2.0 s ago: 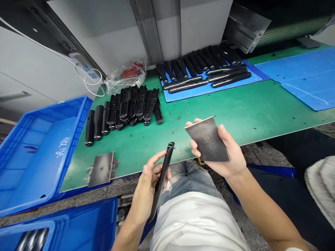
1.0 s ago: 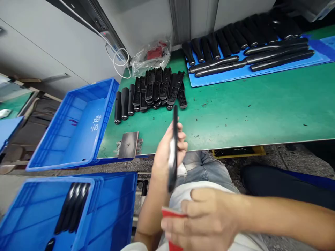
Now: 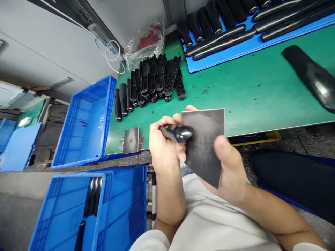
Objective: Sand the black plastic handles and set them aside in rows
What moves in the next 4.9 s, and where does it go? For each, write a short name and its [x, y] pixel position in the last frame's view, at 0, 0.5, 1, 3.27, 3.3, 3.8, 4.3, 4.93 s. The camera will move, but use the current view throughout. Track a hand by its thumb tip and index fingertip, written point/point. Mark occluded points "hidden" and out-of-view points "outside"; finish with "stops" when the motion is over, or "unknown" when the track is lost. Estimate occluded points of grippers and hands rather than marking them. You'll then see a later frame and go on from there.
red and grey sanding pad: [204, 143] [209, 134] [222, 162] [207, 106] [208, 110] [207, 133] [210, 143] [200, 147]
glossy black plastic handle: [176, 133] [169, 128] [166, 130] [161, 145] [162, 150] [165, 152] [161, 148] [166, 143]
left hand: [164, 120]/[162, 125] [150, 121]/[146, 123] [147, 123]/[144, 127] [162, 123]/[146, 132] [161, 123]/[145, 133] [160, 125]/[150, 132] [153, 112]/[157, 109] [152, 111]/[163, 104]
right hand: [216, 129]/[189, 110] [211, 122]/[204, 122] [233, 154]/[233, 122] [194, 123]/[193, 111] [196, 121]/[194, 109] [179, 154]/[171, 143] [181, 168]/[176, 156] [209, 154]/[200, 150]

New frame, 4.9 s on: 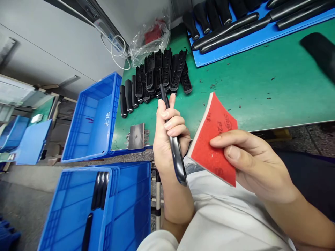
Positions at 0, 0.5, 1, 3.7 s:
red and grey sanding pad: [215, 139] [178, 219] [284, 128] [279, 135]
glossy black plastic handle: [173, 138] [168, 127] hidden hidden
wide black plastic handle: [320, 56] [320, 56] [320, 56] [210, 159]
left hand: [159, 104]/[171, 96] [150, 99]/[156, 95] [175, 30]/[174, 31] [208, 143]/[218, 128]
right hand: [225, 148]/[215, 142] [204, 246]/outside [301, 138]/[267, 127] [287, 156]/[253, 140]

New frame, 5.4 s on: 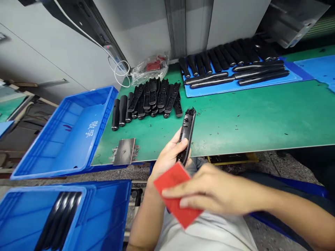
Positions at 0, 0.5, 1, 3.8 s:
red and grey sanding pad: [179, 194] [223, 105] [207, 141] [217, 135]
wide black plastic handle: [184, 143] [157, 175] [176, 136] [176, 142]
left hand: [190, 139]/[190, 126] [166, 151]/[176, 133] [157, 129]/[159, 131] [172, 122]/[181, 120]
right hand: [188, 173]/[170, 163] [218, 103]/[214, 95] [186, 159]/[188, 136] [193, 148]/[185, 147]

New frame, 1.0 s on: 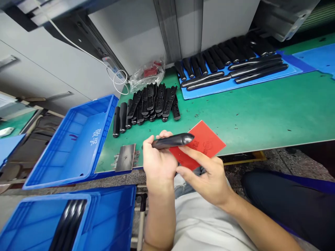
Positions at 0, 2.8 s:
red and grey sanding pad: [202, 145] [207, 140]
left hand: [154, 135]/[155, 137] [168, 127]/[176, 125]
right hand: [181, 164]/[182, 142] [185, 154]/[176, 154]

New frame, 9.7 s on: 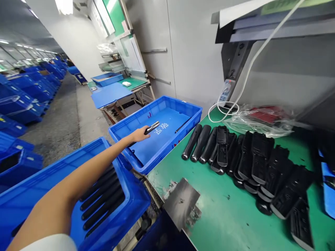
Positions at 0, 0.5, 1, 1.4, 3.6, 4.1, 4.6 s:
slim black plastic handle: [149, 130] [154, 142] [200, 197] [210, 212] [210, 204] [216, 218] [225, 238]
slim black plastic handle: [192, 142] [192, 142] [192, 142] [190, 141] hidden [99, 121] [132, 180]
left hand: [151, 134]/[151, 130] [160, 140]/[158, 135] [207, 199]/[210, 188] [195, 146]/[193, 136] unknown

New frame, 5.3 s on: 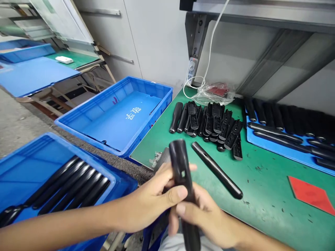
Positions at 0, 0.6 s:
slim black plastic handle: [184, 194] [190, 169]
left hand: [178, 177]/[186, 165] [166, 130]/[168, 123]
right hand: [182, 203]/[168, 184] [205, 184]/[184, 165]

